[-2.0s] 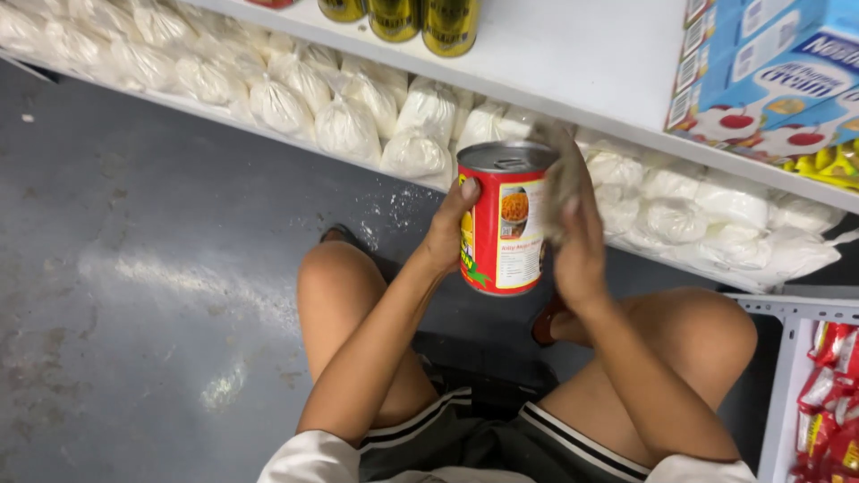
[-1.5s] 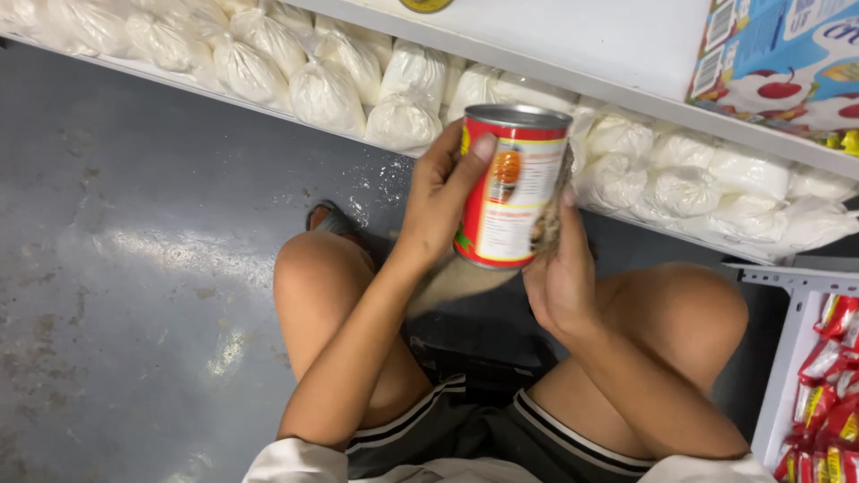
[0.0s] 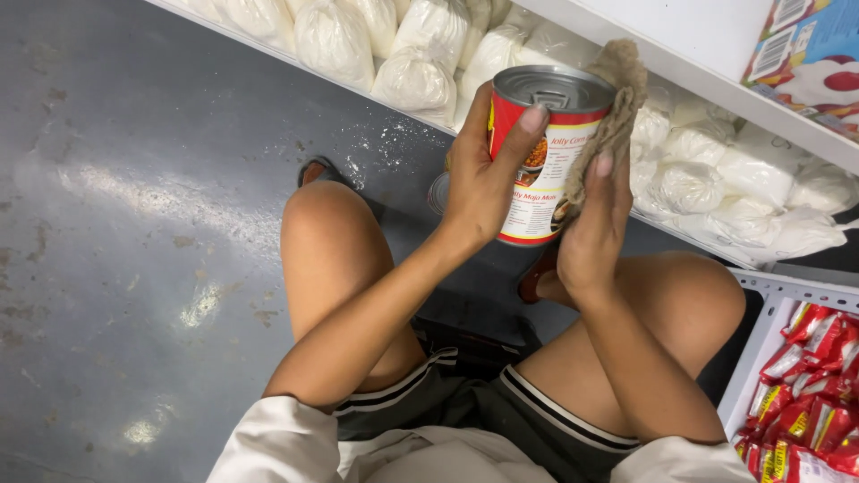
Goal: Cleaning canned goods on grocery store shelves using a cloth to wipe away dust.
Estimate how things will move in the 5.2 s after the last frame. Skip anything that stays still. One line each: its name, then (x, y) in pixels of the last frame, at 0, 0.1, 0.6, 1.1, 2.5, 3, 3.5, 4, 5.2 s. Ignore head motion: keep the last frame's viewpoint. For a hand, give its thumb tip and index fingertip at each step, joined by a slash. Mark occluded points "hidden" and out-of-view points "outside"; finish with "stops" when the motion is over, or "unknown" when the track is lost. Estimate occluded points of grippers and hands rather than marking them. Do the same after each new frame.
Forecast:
red Jolly whole corn can: (544, 156) (546, 158) (551, 162) (552, 171) (568, 181) (549, 178) stops
beige cleaning cloth: (607, 118) (609, 122) (616, 138) (567, 222) hidden (624, 167) (625, 160) (625, 158) (634, 123)
left hand: (540, 115)/(536, 90) (540, 118)/(538, 96) (551, 122)/(546, 87) (511, 132)/(550, 108) (529, 147)/(564, 125) (499, 127)/(547, 130) (505, 118)/(548, 127) (507, 114)/(540, 134) (541, 114)/(560, 128)
right hand: (608, 161)/(603, 106) (608, 163)/(602, 112) (605, 165)/(616, 112) (596, 179)/(560, 164) (601, 188)/(575, 169) (602, 213)/(619, 152) (597, 214)/(623, 150) (595, 212)/(624, 152) (622, 183)/(643, 117)

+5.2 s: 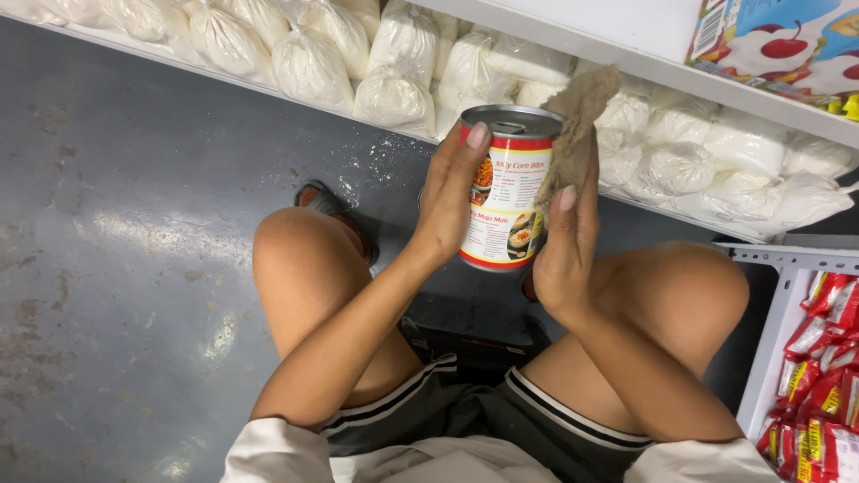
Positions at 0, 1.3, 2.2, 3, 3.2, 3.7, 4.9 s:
red Jolly whole corn can: (506, 186) (516, 215) (522, 214) (513, 211) (512, 209) (516, 215) (524, 213)
beige cleaning cloth: (574, 127) (581, 129) (549, 134) (521, 118) (524, 115) (519, 140) (559, 148)
left hand: (481, 128)/(511, 138) (495, 149)/(522, 162) (494, 146)/(527, 168) (476, 142)/(516, 152) (473, 141)/(506, 145) (505, 160)/(514, 148) (509, 169)/(521, 151)
right hand: (568, 185)/(584, 120) (607, 81)/(589, 134) (590, 92)/(557, 137) (560, 90)/(532, 102) (568, 82)/(558, 141) (560, 118)/(519, 130) (610, 106)/(567, 152)

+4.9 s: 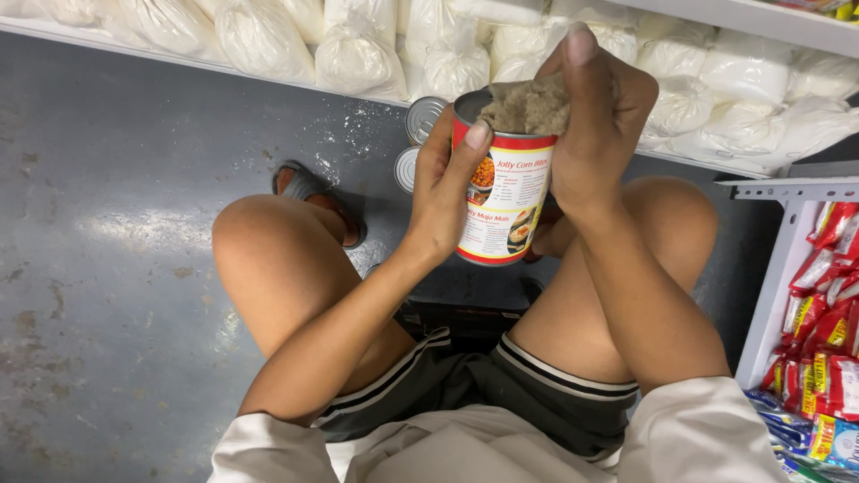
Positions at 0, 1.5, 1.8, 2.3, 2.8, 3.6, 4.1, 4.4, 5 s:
red Jolly whole corn can: (503, 181) (501, 176) (491, 166) (481, 162) (443, 138) (460, 109) (396, 91) (455, 133) (507, 148)
beige cleaning cloth: (530, 105) (530, 70) (512, 44) (518, 32) (490, 195) (495, 203) (417, 169) (499, 167) (461, 228)
left hand: (480, 134)/(493, 111) (464, 117)/(491, 109) (454, 110)/(483, 107) (448, 106)/(470, 115) (396, 82)/(415, 94) (416, 62)/(461, 64) (312, 65)/(350, 34) (375, 69)/(430, 56) (543, 202)/(471, 84)
right hand: (582, 48)/(542, 107) (592, 54)/(557, 45) (569, 56)/(533, 69) (556, 79)/(546, 12) (501, 116)/(479, 84) (519, 91)/(508, 63) (432, 197)/(410, 129) (516, 97)/(511, 59) (503, 124)/(459, 122)

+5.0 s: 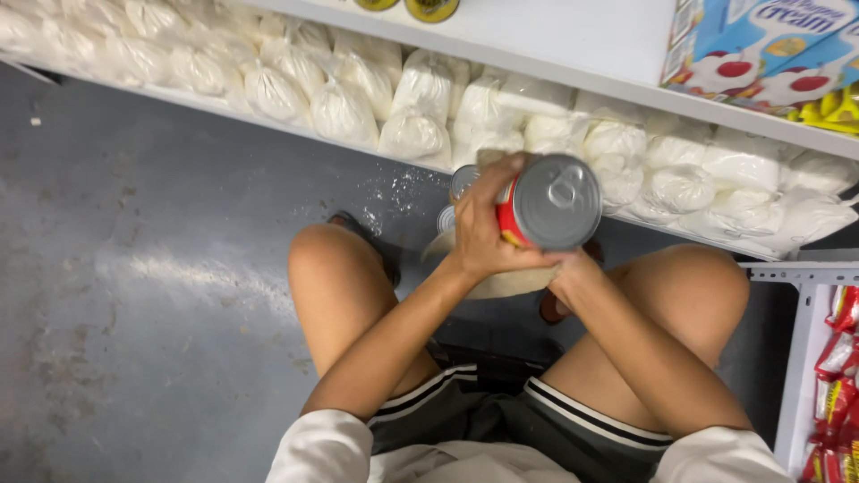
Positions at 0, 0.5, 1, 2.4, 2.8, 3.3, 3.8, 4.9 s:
red Jolly whole corn can: (544, 208) (492, 148) outside (651, 33) stops
red Jolly whole corn can: (547, 180) (547, 180) (547, 180) (515, 199) (495, 239) (483, 215) (480, 216) (483, 209)
beige cleaning cloth: (497, 278) (540, 234) (608, 234) (627, 220) (536, 196) (530, 217) (525, 214) (533, 224)
left hand: (572, 254)/(517, 160) (531, 177)/(434, 95) outside (541, 223)/(513, 169) (527, 252)/(509, 191) (511, 255)/(486, 186) (493, 261)/(470, 186) (501, 254)/(473, 181)
right hand: (538, 194)/(500, 190) (540, 173)/(511, 188) (609, 165)/(612, 206) (654, 155)/(639, 186) (535, 236)/(522, 216) (553, 228)/(530, 230) (541, 210)/(535, 232) (550, 206)/(530, 230)

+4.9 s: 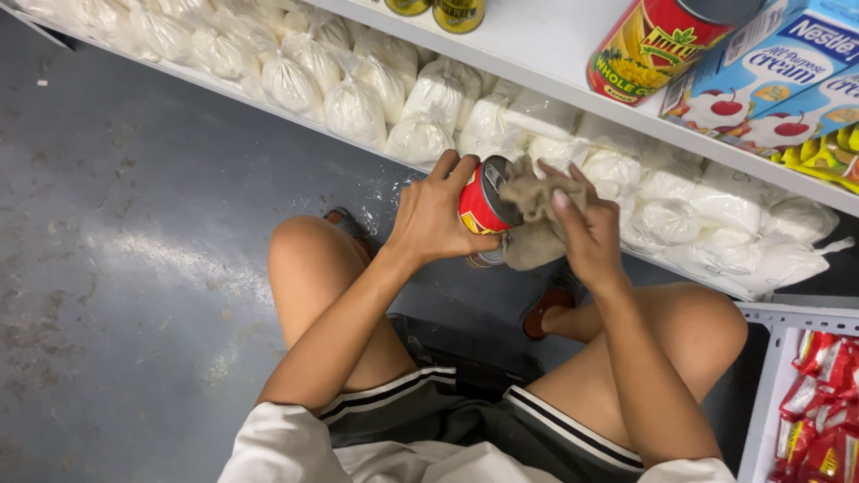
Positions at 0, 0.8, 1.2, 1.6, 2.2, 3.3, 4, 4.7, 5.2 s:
red Jolly whole corn can: (486, 197) (476, 185) (473, 178) (466, 179) (476, 188) (470, 190) (484, 196) (484, 209) (498, 196)
beige cleaning cloth: (534, 212) (512, 234) (497, 219) (496, 227) (508, 236) (493, 200) (518, 152) (510, 262) (515, 168)
left hand: (499, 240)/(481, 167) (493, 219)/(464, 149) (490, 213)/(459, 144) (485, 211)/(450, 145) (494, 219)/(467, 156) (463, 158)/(464, 155) (453, 139)/(485, 156) (481, 154)/(468, 169) (488, 148)/(461, 149)
right hand: (553, 194)/(531, 218) (519, 218)/(499, 219) (507, 219)/(488, 203) (503, 219)/(484, 204) (520, 240)/(486, 226) (501, 210)/(503, 157) (521, 178)/(518, 127) (524, 195)/(519, 175) (522, 188)/(521, 147)

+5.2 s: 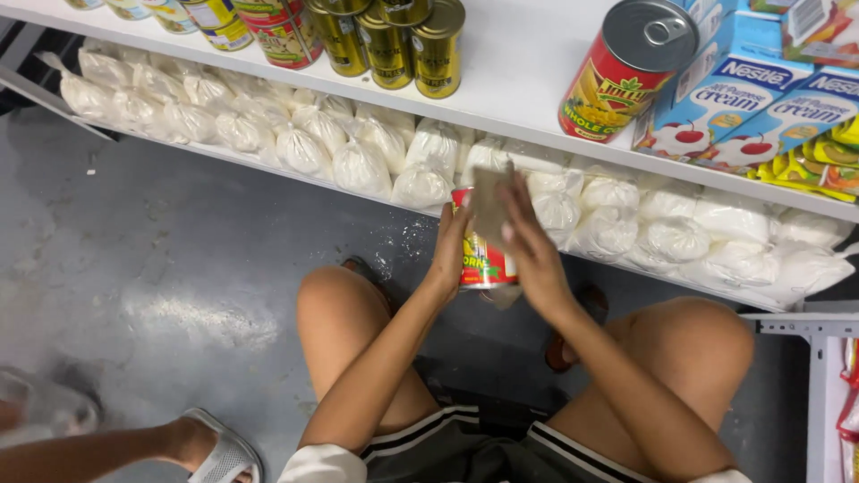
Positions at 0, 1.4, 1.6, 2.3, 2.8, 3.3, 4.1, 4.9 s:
red Jolly whole corn can: (485, 240) (489, 248) (488, 241) (473, 236) (473, 240) (477, 243) (474, 247) (468, 243)
beige cleaning cloth: (493, 215) (516, 270) (525, 226) (506, 253) (514, 254) (512, 258) (503, 225) (499, 193)
left hand: (467, 199)/(450, 200) (462, 203)/(485, 211) (493, 210)/(485, 209) (487, 225)/(456, 195) (473, 223)/(458, 198) (461, 220)/(463, 204) (468, 221)/(468, 210) (465, 212)/(458, 203)
right hand: (501, 231)/(495, 196) (534, 221)/(529, 202) (528, 229)/(525, 207) (502, 249)/(504, 220) (514, 246)/(513, 218) (512, 241)/(507, 215) (498, 239)/(511, 205) (495, 220)/(505, 188)

